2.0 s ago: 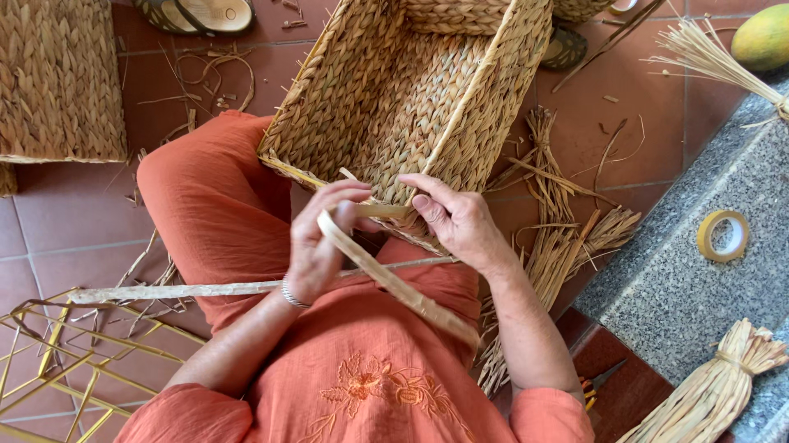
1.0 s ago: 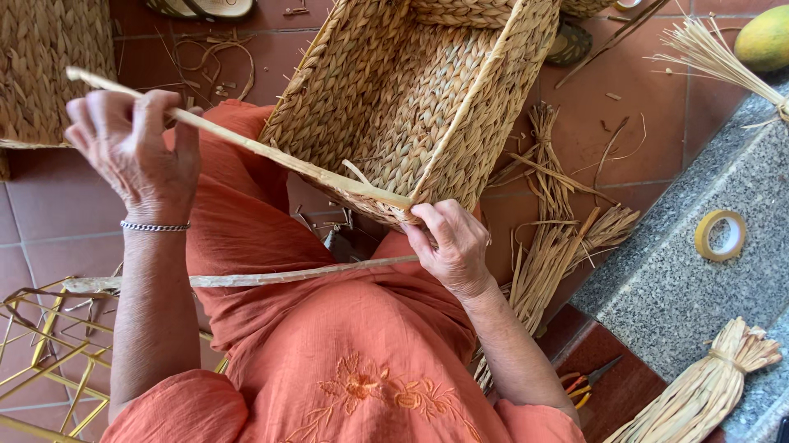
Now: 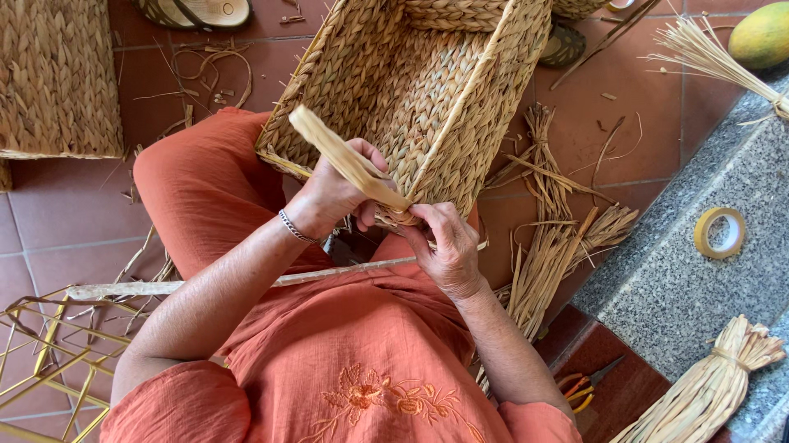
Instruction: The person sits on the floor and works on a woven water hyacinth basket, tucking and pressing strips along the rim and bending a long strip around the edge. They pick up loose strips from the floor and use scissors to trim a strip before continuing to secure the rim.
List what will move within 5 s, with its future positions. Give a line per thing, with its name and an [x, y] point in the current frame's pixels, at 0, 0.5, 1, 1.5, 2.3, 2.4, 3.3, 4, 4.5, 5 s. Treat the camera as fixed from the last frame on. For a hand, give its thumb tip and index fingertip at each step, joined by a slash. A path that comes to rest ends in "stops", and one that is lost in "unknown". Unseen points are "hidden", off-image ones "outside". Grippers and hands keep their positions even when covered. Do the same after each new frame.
woven water hyacinth basket: [408, 98] [407, 100] [405, 100] [406, 99] [407, 109] [404, 106] [405, 114] [397, 102] [388, 135] [395, 129]
flat tan hyacinth strip: [327, 141] [359, 125] [334, 133] [344, 147] [360, 167] [388, 185] [422, 229] [420, 240] [463, 256] [458, 242]
long pale hyacinth strip: [277, 282] [277, 282] [277, 282] [277, 282] [277, 282] [277, 282] [277, 282] [277, 282] [242, 299] [207, 248]
left hand: [393, 180]/[382, 166] [400, 200]/[396, 183] [396, 197]/[402, 186] [399, 201]/[396, 195] [385, 180]/[390, 166] [379, 174]/[390, 174] [400, 229]/[399, 204] [401, 225]/[397, 205] [348, 290]/[338, 280] [82, 277]/[84, 274]
right hand: [402, 223]/[416, 206] [403, 225]/[417, 204] [406, 227]/[418, 205] [415, 214]/[418, 210] [435, 216]/[445, 225] [464, 230]/[466, 248] [439, 243]/[440, 230] [413, 252]/[431, 269] [486, 270]/[495, 268] [476, 261]/[465, 259]

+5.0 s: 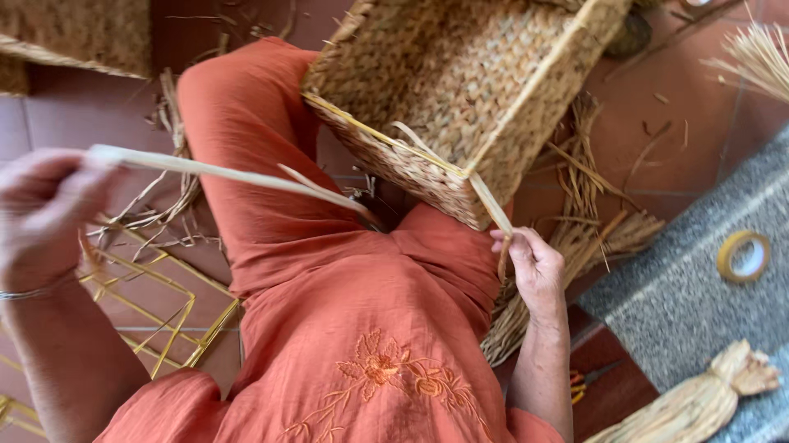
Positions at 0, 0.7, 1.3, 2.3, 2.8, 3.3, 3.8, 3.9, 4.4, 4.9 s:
woven water hyacinth basket: [454, 84] [426, 28] [425, 40] [442, 83] [469, 94] [468, 91] [467, 90] [466, 92] [486, 91] [482, 93]
flat tan hyacinth strip: [497, 215] [492, 211] [363, 264] [439, 82] [502, 30] outside outside outside [613, 9] outside
long pale hyacinth strip: [240, 176] [144, 179] [144, 179] hidden hidden hidden hidden hidden hidden hidden
left hand: [110, 183]/[112, 180] [165, 190]/[136, 177] [410, 246]/[427, 194] [494, 114]/[484, 155] [531, 41]/[545, 46] outside outside/[574, 30] [608, 2]/[592, 60] [626, 126]/[631, 106] [626, 141]/[630, 117]
right hand: [514, 237]/[499, 234] [491, 242]/[492, 238] [334, 290]/[361, 293] [554, 191]/[583, 162] [605, 168]/[621, 136] [599, 153]/[611, 138] [596, 151]/[610, 138] [595, 152]/[612, 139] [600, 155]/[632, 149] [595, 157]/[609, 156]

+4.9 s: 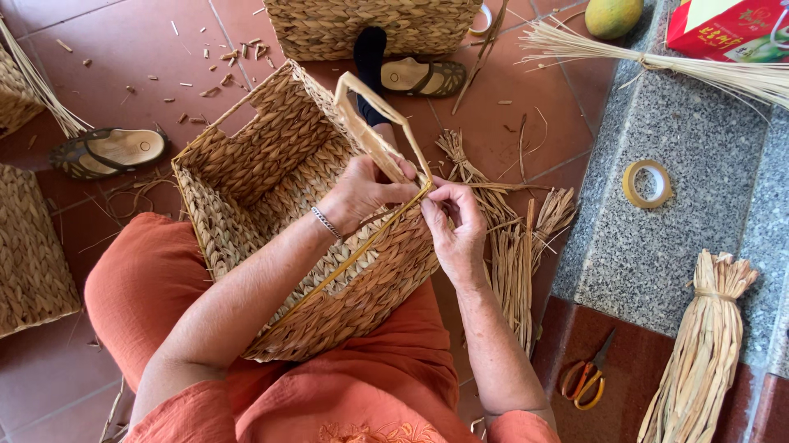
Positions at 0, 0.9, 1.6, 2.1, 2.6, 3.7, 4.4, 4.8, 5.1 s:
flat tan hyacinth strip: [357, 92] [384, 133] [456, 292] [446, 266] [432, 283] [317, 140] [341, 130] [354, 125] [368, 128]
left hand: [426, 187]/[421, 169] [413, 209]/[403, 204] [412, 207]/[400, 206] [419, 208]/[416, 199] [422, 205]/[407, 204] [392, 127]/[399, 137] [303, 93]/[291, 76] [359, 124]/[381, 158] [399, 157]/[400, 159]
right hand: [425, 203]/[434, 197] [438, 207]/[442, 207] [517, 368]/[516, 373] [486, 296]/[481, 290] [425, 247]/[433, 264] [435, 200]/[440, 182] [420, 203]/[441, 183] [422, 204]/[441, 184] [419, 203]/[439, 193]

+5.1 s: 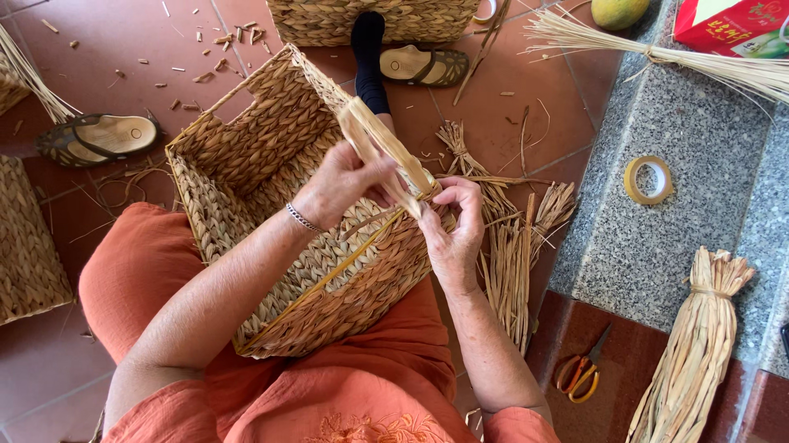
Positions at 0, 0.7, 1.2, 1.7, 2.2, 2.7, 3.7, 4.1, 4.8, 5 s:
woven water hyacinth basket: [304, 201] [301, 201] [301, 201] [304, 200] [303, 201] [304, 203] [303, 206] [308, 212] [306, 254] [320, 233]
flat tan hyacinth strip: [366, 127] [374, 115] [382, 111] [369, 131] [408, 148] [424, 290] [418, 291] [420, 302] stops
orange-handled scissors: [582, 369] [582, 369] [582, 369] [582, 369] [582, 369] [582, 369] [582, 369] [582, 369] [593, 391] [592, 376]
short thin hyacinth offcut: [367, 221] [367, 221] [367, 221] hidden hidden hidden hidden [385, 222] [347, 227] [358, 221]
left hand: [398, 158]/[400, 159] [412, 186]/[410, 167] [423, 198]/[419, 182] [424, 192]/[417, 184] [409, 213]/[394, 158] [408, 214]/[403, 164] [412, 219]/[396, 218] [377, 206]/[384, 224] [331, 229]/[333, 227] [337, 224]/[338, 218]
right hand: [418, 205]/[439, 196] [416, 206]/[427, 201] [417, 208]/[427, 202] [414, 210]/[426, 201] [419, 235]/[428, 237] [447, 388]/[449, 390] [410, 266]/[418, 286] [452, 283]/[433, 297] [579, 386]/[597, 389] [580, 351]/[597, 366]

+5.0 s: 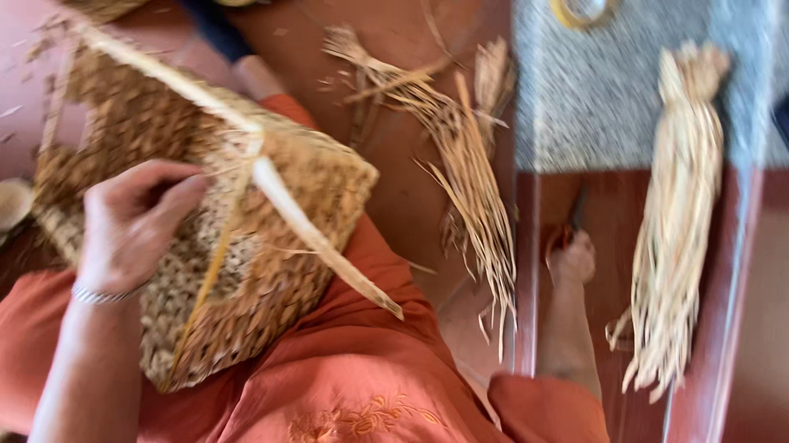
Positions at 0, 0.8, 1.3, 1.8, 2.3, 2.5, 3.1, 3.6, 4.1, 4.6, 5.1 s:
woven water hyacinth basket: [197, 203] [98, 181] [91, 181] [95, 183] [151, 187] [154, 186] [120, 187] [115, 176] [107, 173] [109, 173] [103, 176]
flat tan hyacinth strip: [323, 246] [323, 246] [323, 246] [308, 214] [313, 235] [162, 135] [44, 59] [116, 77] [152, 79] [182, 67] [170, 83]
orange-handled scissors: [568, 231] [289, 143] [255, 141] [536, 164] [562, 220] [561, 219] [543, 225] stops
short thin hyacinth offcut: [217, 174] [189, 131] [162, 127] hidden hidden hidden hidden hidden hidden hidden hidden
left hand: [198, 187]/[200, 179] [174, 150]/[182, 152] [152, 140]/[159, 148] [258, 177]/[216, 105] [277, 156]/[270, 125] [205, 115]/[238, 117] [61, 46]/outside [62, 43]/[147, 88] [221, 103]/[229, 90] [247, 115]/[255, 96] [240, 114]/[254, 99]
right hand: [554, 211]/[576, 218] [365, 191]/[323, 99] [350, 159]/[291, 91] [524, 161]/[555, 132] [542, 216]/[570, 209] [547, 209]/[571, 202] [311, 149]/[317, 115] [267, 127]/[286, 97] [265, 130]/[281, 111] [271, 135]/[280, 126] [260, 140]/[256, 121]

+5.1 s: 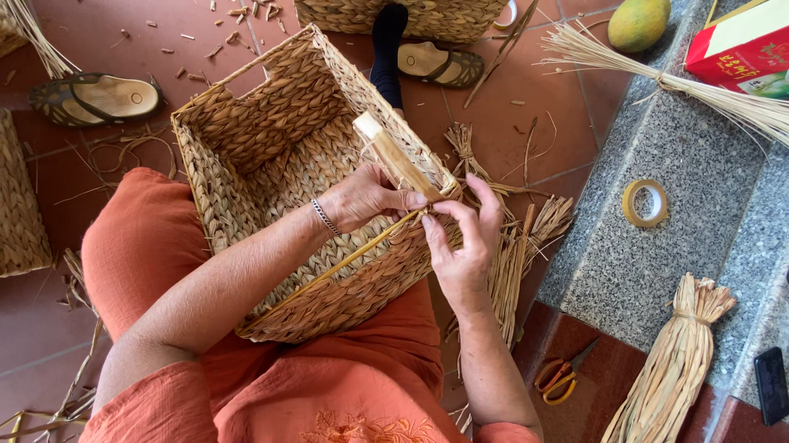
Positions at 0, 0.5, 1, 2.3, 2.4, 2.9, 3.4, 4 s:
flat tan hyacinth strip: [387, 148] [401, 149] [414, 181] [418, 290] [414, 301] [409, 303] [330, 255] [344, 148]
left hand: [430, 197]/[435, 188] [433, 189]/[435, 191] [425, 198]/[426, 196] [399, 232]/[410, 208] [397, 236]/[405, 213] [408, 229]/[409, 207] [394, 207]/[402, 196] [335, 126]/[298, 66]
right hand: [424, 215]/[438, 207] [426, 221]/[432, 219] [433, 263]/[439, 257] [413, 274]/[420, 271] [408, 264]/[413, 278] [402, 282]/[408, 299] [438, 232]/[441, 225] [425, 228]/[457, 181]

